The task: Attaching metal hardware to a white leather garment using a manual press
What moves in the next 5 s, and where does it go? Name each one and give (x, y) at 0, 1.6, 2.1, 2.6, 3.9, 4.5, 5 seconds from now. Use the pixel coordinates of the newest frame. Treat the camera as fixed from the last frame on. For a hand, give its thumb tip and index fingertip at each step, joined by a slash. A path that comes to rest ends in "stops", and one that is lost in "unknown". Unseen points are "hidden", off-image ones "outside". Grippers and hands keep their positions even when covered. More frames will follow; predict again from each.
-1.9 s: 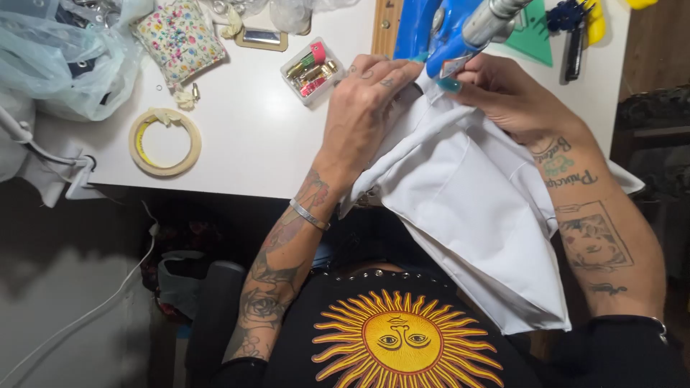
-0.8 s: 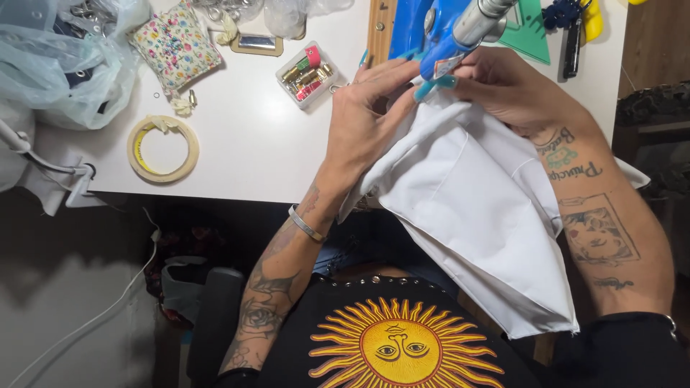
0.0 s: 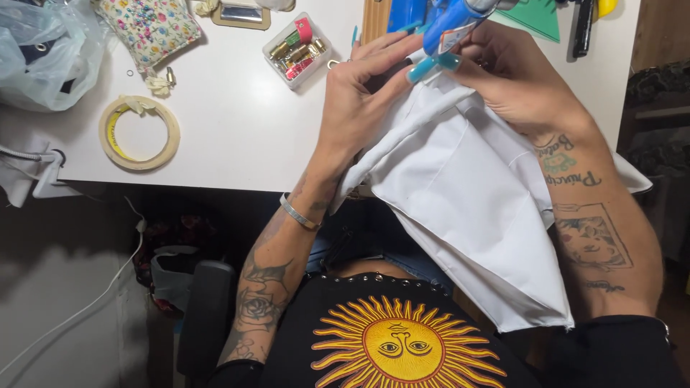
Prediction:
white leather garment: (474, 183) (487, 184) (484, 184) (482, 189) (462, 143) (485, 187) (485, 199)
metal lever of the blue press: hidden hidden hidden (623, 44) outside outside outside
left hand: (419, 70)/(421, 39) (416, 71)/(422, 47) (422, 74)/(428, 48) (420, 71)/(431, 43) (423, 61)/(436, 26) (424, 79)/(434, 42) (390, 81)/(430, 38)

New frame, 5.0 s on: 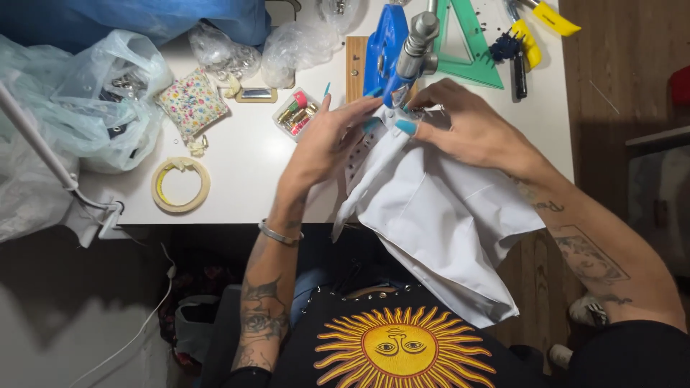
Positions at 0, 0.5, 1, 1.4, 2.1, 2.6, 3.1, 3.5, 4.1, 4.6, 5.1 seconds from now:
white leather garment: (437, 210) (437, 212) (444, 208) (445, 208) (440, 210) (434, 205) (432, 205) (428, 207) (427, 208) (441, 267) (479, 385)
left hand: (355, 131)/(378, 100) (368, 123)/(374, 93) (365, 123)/(372, 109) (369, 121)/(374, 112) (357, 133)/(358, 126) (348, 129)/(353, 114) (376, 158)/(379, 131) (362, 146)/(371, 123) (355, 136)/(356, 132) (383, 237)/(387, 237) outside
right hand: (399, 125)/(411, 105) (392, 126)/(400, 116) (397, 134)/(406, 124) (396, 130)/(404, 124) (395, 123)/(400, 115) (395, 122)/(396, 111) (402, 112)/(394, 92) (392, 110)/(403, 92) (398, 122)/(401, 84) (426, 238)/(425, 215) (492, 362)/(487, 338)

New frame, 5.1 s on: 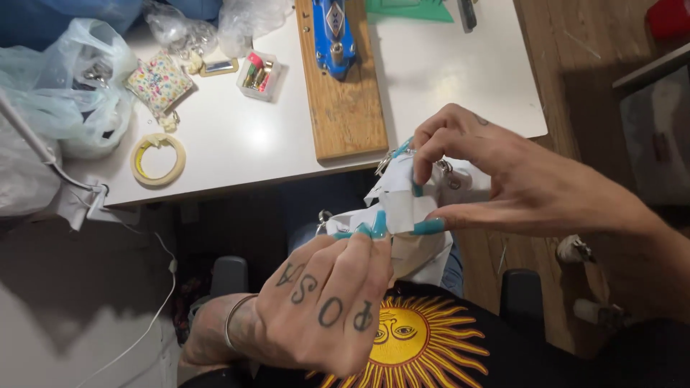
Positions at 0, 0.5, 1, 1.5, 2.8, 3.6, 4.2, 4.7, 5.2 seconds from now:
white leather garment: (408, 221) (413, 296) (406, 208) (385, 132) (358, 104) (353, 108) (354, 113) (363, 111) (373, 122)
left hand: (391, 256)/(381, 241) (403, 276)/(401, 212) (357, 160)/(359, 138) (321, 65)/(327, 52) (315, 32)/(314, 13) (320, 35)/(314, 18) (320, 37)/(316, 22) (318, 34)/(315, 23) (324, 44)/(317, 25)
right hand: (433, 219)/(422, 193) (437, 226)/(425, 207) (380, 143)/(382, 120) (350, 49)/(356, 14) (327, 34)/outside (331, 32)/(346, 9) (326, 31)/(334, 3) unknown

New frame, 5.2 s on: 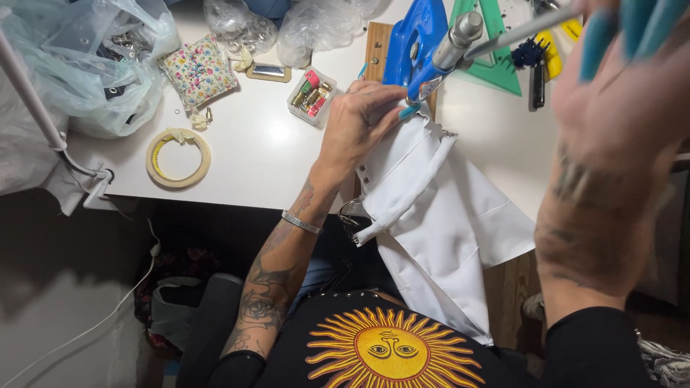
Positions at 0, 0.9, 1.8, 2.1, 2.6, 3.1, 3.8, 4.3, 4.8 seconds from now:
white leather garment: (442, 216) (422, 213) (425, 208) (421, 211) (423, 259) (401, 274) (391, 256) stops
metal lever of the blue press: (528, 29) (499, 103) hidden hidden hidden hidden (477, 1) stops
clear plastic bag of metal eyelets: (239, 24) (239, 24) (239, 24) (239, 24) (239, 24) (239, 24) (235, 24) (440, 153) (525, 136)
left hand: (410, 112)/(409, 91) (406, 111)/(408, 89) (407, 114)/(408, 91) (407, 120)/(414, 75) (388, 213)/(394, 218) (223, 211)/(216, 201) (208, 8)/outside (438, 164)/(454, 133) (527, 133)/(559, 103)
right hand: outside (587, 236)/(514, 241) unknown

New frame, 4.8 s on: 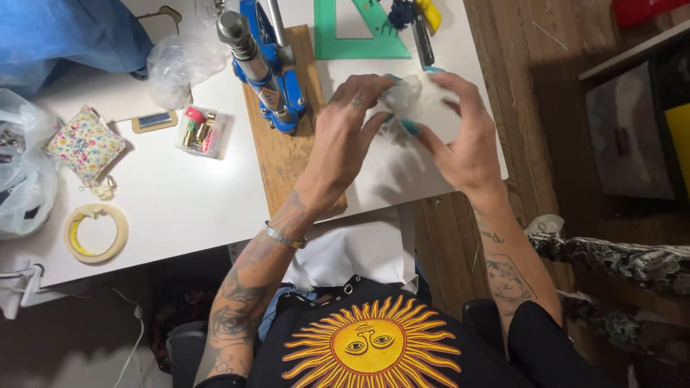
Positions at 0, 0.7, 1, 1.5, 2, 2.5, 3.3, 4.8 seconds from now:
clear plastic bag of metal eyelets: (401, 108) (403, 121) (403, 130) (410, 129) (397, 131) (416, 81) (402, 57) (416, 50)
left hand: (385, 111)/(393, 76) (393, 126)/(391, 98) (394, 115)/(394, 109) (397, 128)/(397, 113) (391, 121)/(398, 107) (404, 89)/(408, 55) (381, 52)/(367, 11) unknown
right hand: (406, 121)/(430, 73) (456, 59)/(452, 62) (494, 28)/(486, 27) (430, 108)/(442, 80) (480, 18)/(486, 16) (411, 99)/(446, 27) (418, 42)/(439, 12) (466, 27)/(474, 19)

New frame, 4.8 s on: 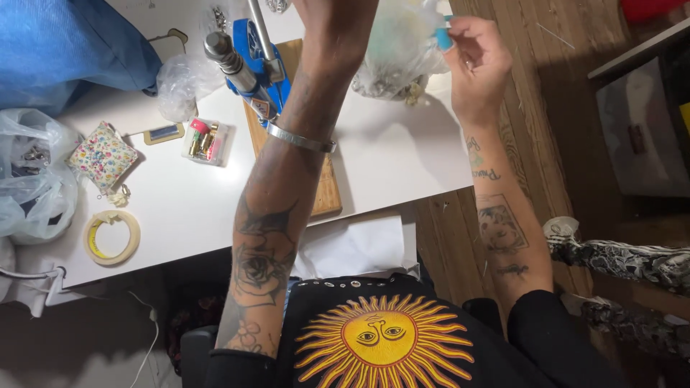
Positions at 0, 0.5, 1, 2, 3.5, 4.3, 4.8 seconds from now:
clear plastic bag of metal eyelets: (397, 56) (409, 66) (401, 68) (392, 99) (390, 106) stops
small clear plastic pouch of washers: hidden hidden hidden (336, 47) (324, 67) (333, 63) (338, 58)
right hand: (442, 33)/(449, 25) (470, 48)/(480, 30) (431, 72)/(445, 63) (421, 123)/(420, 123) (345, 44)/(342, 48) (344, 48)/(353, 53) (363, 30)/(370, 36)

